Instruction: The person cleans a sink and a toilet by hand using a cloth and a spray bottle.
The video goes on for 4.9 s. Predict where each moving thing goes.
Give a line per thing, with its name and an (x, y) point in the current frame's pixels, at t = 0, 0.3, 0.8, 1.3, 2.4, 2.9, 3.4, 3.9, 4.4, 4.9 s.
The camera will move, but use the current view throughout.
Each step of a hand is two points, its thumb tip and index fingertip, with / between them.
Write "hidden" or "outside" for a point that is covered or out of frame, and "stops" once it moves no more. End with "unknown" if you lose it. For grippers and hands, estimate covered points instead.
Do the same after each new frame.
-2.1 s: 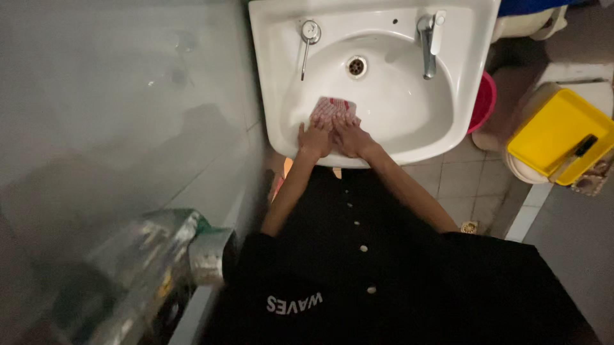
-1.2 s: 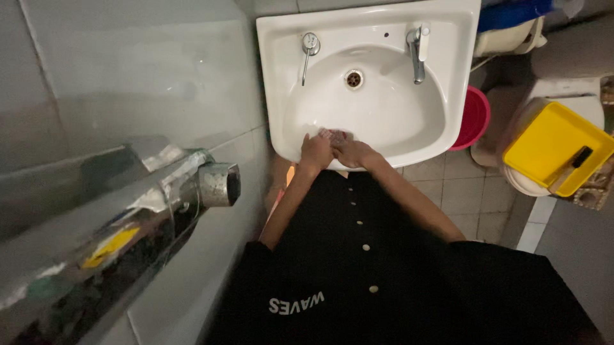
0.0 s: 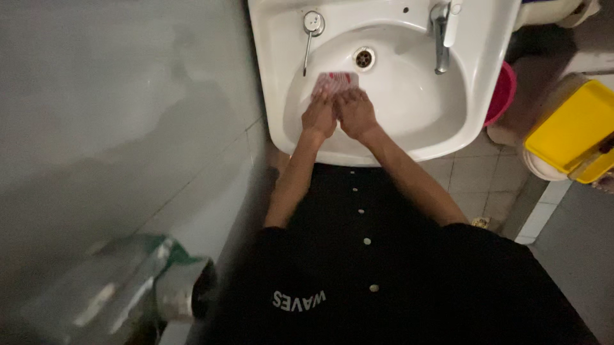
red and white checked cloth: (336, 86) (341, 121) (338, 117) (337, 79) (339, 116) (339, 88) (337, 126) (386, 119) (420, 117) (337, 139)
left hand: (332, 116)/(330, 92) (343, 134)/(337, 113) (338, 136)/(338, 109) (328, 105)/(328, 85) (334, 138)/(331, 118) (332, 115)/(333, 93) (339, 150)/(336, 121) (391, 139)/(385, 124) (421, 143)/(410, 139) (335, 153)/(329, 147)
right hand: (341, 114)/(338, 100) (342, 133)/(341, 123) (339, 144)/(343, 118) (338, 104)/(342, 78) (340, 143)/(344, 120) (339, 115)/(345, 93) (337, 147)/(340, 131) (386, 141)/(383, 132) (423, 131)/(420, 126) (333, 154)/(334, 144)

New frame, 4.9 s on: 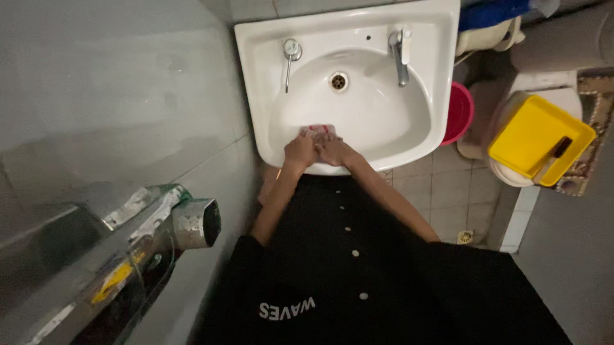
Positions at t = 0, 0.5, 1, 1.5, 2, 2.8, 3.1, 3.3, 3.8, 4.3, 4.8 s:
red and white checked cloth: (319, 133) (332, 129) (388, 116) (333, 134) (322, 130) (385, 127) (339, 138) (325, 140) (370, 127) (376, 130) (381, 110)
left hand: (316, 145)/(311, 140) (337, 144)/(337, 128) (388, 139)/(382, 137) (331, 146)/(329, 130) (327, 151)/(320, 128) (387, 147)/(383, 124) (339, 155)/(332, 147) (322, 152)/(320, 139) (371, 142)/(367, 136) (376, 146)/(373, 125) (378, 131)/(379, 113)
right hand: (314, 146)/(316, 138) (337, 153)/(338, 134) (393, 133)/(394, 126) (332, 155)/(328, 145) (325, 155)/(325, 146) (388, 146)/(389, 140) (340, 157)/(339, 145) (326, 159)/(325, 145) (374, 149)/(370, 136) (378, 146)/(375, 135) (381, 136)/(385, 118)

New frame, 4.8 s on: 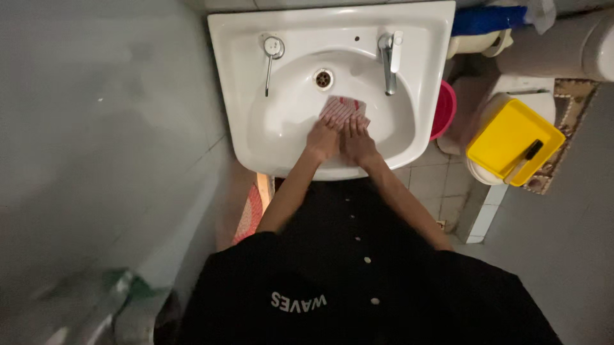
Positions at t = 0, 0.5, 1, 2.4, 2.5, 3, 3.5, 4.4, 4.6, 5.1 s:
red and white checked cloth: (343, 112) (349, 85) (338, 124) (333, 111) (329, 120) (336, 96) (341, 80) (329, 99) (332, 76) (327, 107)
left hand: (339, 135)/(342, 116) (343, 114)/(342, 94) (333, 148)/(327, 143) (328, 139)/(322, 129) (326, 142)/(318, 141) (327, 119)/(328, 107) (335, 110)/(335, 89) (319, 122)/(324, 107) (326, 103)/(328, 84) (321, 132)/(321, 116)
right hand: (343, 139)/(348, 120) (347, 113)/(351, 93) (336, 145)/(342, 138) (329, 140)/(334, 124) (328, 143)/(333, 133) (337, 126)/(338, 107) (340, 109)/(345, 88) (326, 128)/(330, 110) (330, 106)/(337, 86) (324, 130)/(326, 121)

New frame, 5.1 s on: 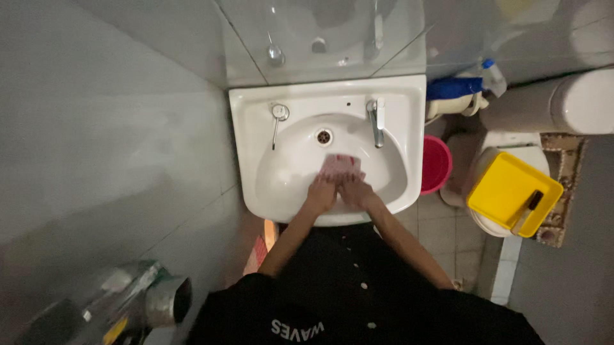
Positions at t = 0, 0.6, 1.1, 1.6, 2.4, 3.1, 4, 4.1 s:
red and white checked cloth: (342, 169) (345, 172) (364, 140) (360, 162) (368, 165) (359, 145) (368, 168) (367, 163)
left hand: (336, 190)/(336, 176) (340, 192)/(341, 178) (358, 166)/(361, 147) (355, 191)/(347, 183) (366, 194)/(363, 168) (357, 176)/(354, 151) (363, 191)/(363, 176) (360, 185)/(363, 166)
right hand: (338, 188)/(340, 181) (341, 195)/(342, 186) (359, 168)/(366, 149) (358, 184)/(360, 176) (363, 186)/(367, 165) (358, 171)/(360, 150) (361, 191)/(368, 171) (361, 184)/(367, 167)

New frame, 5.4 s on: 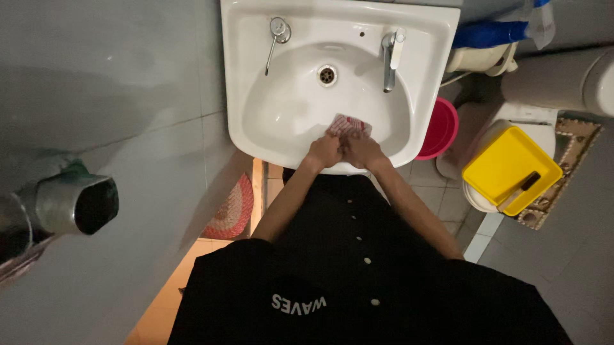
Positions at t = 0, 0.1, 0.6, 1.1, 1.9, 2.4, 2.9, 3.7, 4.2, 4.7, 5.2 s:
red and white checked cloth: (349, 127) (349, 126) (354, 98) (352, 112) (345, 154) (356, 123) (354, 121) (340, 140) (357, 114) (347, 135) (348, 133)
left hand: (340, 152)/(336, 148) (341, 147)/(340, 132) (346, 127)/(348, 106) (342, 141)/(345, 121) (342, 172)/(334, 170) (347, 149)/(350, 131) (343, 151)/(348, 132) (335, 166)/(334, 153) (348, 141)/(351, 123) (338, 164)/(333, 159) (342, 160)/(340, 141)
right hand: (337, 155)/(346, 139) (339, 152)/(349, 131) (352, 130)/(355, 106) (347, 137)/(352, 119) (344, 172)/(348, 166) (352, 147)/(359, 122) (349, 145)/(356, 123) (338, 164)/(342, 148) (355, 142)/(359, 120) (341, 154)/(345, 151) (338, 161)/(347, 142)

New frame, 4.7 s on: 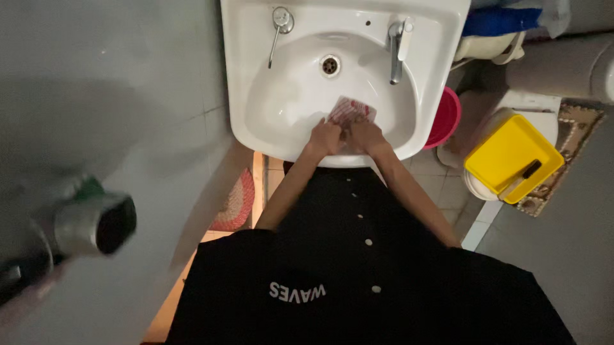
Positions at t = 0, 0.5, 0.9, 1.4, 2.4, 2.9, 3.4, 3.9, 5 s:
red and white checked cloth: (350, 114) (351, 111) (358, 98) (360, 91) (353, 101) (358, 94) (345, 120) (355, 102) (335, 96)
left hand: (340, 145)/(334, 140) (344, 140)/(342, 121) (350, 125)/(351, 110) (350, 125)/(353, 109) (343, 126)/(344, 112) (348, 123)/(352, 102) (338, 146)/(332, 141) (341, 129)/(347, 111) (325, 127)/(328, 109)
right hand: (344, 132)/(348, 130) (341, 140)/(349, 122) (357, 126)/(360, 104) (352, 119)/(355, 99) (347, 125)/(351, 109) (350, 122)/(353, 103) (336, 146)/(341, 133) (349, 127)/(357, 109) (339, 133)/(338, 109)

